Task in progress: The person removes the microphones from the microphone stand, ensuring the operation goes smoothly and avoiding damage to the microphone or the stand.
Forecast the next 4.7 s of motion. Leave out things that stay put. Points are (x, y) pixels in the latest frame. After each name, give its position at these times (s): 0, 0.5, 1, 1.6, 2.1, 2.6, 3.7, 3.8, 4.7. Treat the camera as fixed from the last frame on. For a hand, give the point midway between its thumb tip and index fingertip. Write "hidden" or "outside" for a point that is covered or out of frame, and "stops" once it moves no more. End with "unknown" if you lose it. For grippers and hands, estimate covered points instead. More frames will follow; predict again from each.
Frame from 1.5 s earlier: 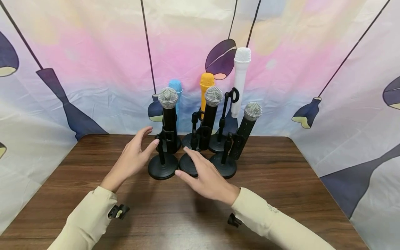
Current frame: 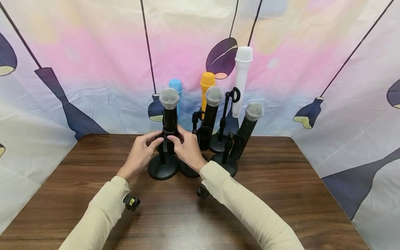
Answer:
black microphone with silver mesh head: (170, 121) (170, 122) (170, 127) (173, 135) (179, 142) (190, 147) (215, 151) stops
black microphone stand with double-ring clip: (162, 158) (162, 159) (161, 164) (163, 173) (167, 180) (176, 185) (196, 189) stops
left hand: (158, 134) (158, 137) (157, 142) (158, 152) (164, 159) (174, 164) (197, 169) stops
right hand: (163, 130) (162, 132) (162, 137) (165, 144) (171, 150) (182, 156) (205, 162) (205, 162) (205, 157)

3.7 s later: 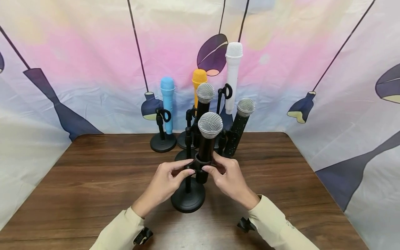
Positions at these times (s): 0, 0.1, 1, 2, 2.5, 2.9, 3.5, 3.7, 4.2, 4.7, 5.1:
right hand: (197, 160) (198, 160) (197, 154) (198, 154) (196, 154) (197, 151) (196, 151) (197, 152) (196, 151) (196, 150) (198, 148)

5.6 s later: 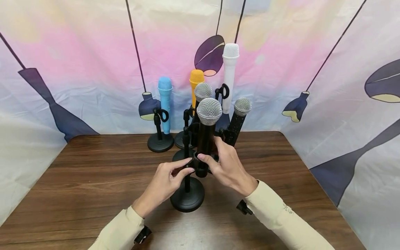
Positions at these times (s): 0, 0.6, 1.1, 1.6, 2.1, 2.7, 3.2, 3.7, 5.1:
black microphone with silver mesh head: (205, 138) (206, 138) (206, 138) (206, 134) (206, 134) (207, 132) (209, 130) (211, 123) (210, 117)
right hand: (196, 147) (196, 148) (195, 152) (197, 147) (195, 149) (197, 146) (199, 142) (201, 135) (200, 130)

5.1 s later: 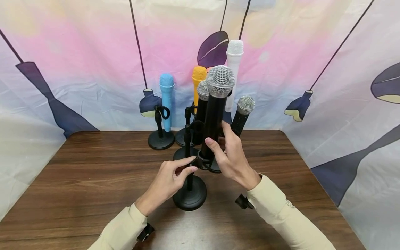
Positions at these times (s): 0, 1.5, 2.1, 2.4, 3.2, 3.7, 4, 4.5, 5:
black microphone with silver mesh head: (214, 115) (216, 111) (225, 103) (230, 105) (244, 123) (257, 132) (260, 138) (261, 148) (259, 157)
black microphone stand with double-ring clip: (189, 184) (189, 183) (190, 184) (190, 184) (168, 177) (154, 173) (147, 169) (137, 161) (130, 155)
left hand: (192, 163) (192, 164) (192, 164) (191, 163) (164, 157) (147, 152) (138, 147) (127, 139) (119, 133)
right hand: (203, 128) (205, 125) (213, 117) (217, 118) (232, 135) (247, 141) (253, 146) (255, 153) (254, 161)

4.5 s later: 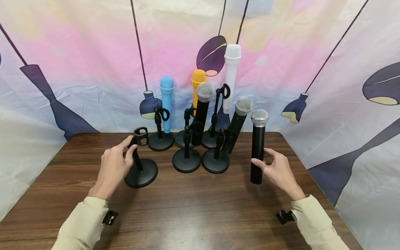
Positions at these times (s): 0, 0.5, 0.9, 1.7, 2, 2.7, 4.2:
black microphone with silver mesh head: (258, 147) (256, 156) (254, 163) (249, 169) (250, 170) (235, 168) (235, 168)
black microphone stand with double-ring clip: (138, 161) (131, 156) (128, 153) (124, 151) stops
left hand: (128, 139) (120, 133) (116, 131) (112, 127) (112, 126) (120, 150) (149, 118)
right hand: (253, 154) (252, 162) (251, 167) (247, 171) (247, 172) (249, 168) (198, 179)

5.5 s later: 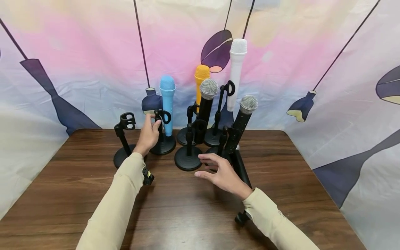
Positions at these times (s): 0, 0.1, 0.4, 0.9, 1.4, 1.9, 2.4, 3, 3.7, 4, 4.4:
blue microphone: (168, 105) (169, 106) (168, 110) (167, 114) (166, 118) (165, 121) (165, 125) (166, 130) (171, 137) (173, 140) (180, 144)
black microphone stand with loop clip: (161, 135) (161, 136) (160, 141) (159, 145) (158, 149) (156, 153) (156, 157) (157, 163) (160, 170) (162, 174) (167, 178)
left hand: (152, 117) (152, 118) (152, 123) (151, 128) (150, 132) (148, 136) (149, 139) (149, 146) (155, 146) (159, 150) (165, 156)
right hand: (191, 165) (191, 164) (186, 157) (175, 143) (167, 132) (160, 126) (155, 125) (156, 132) (160, 139) (164, 142) (169, 147)

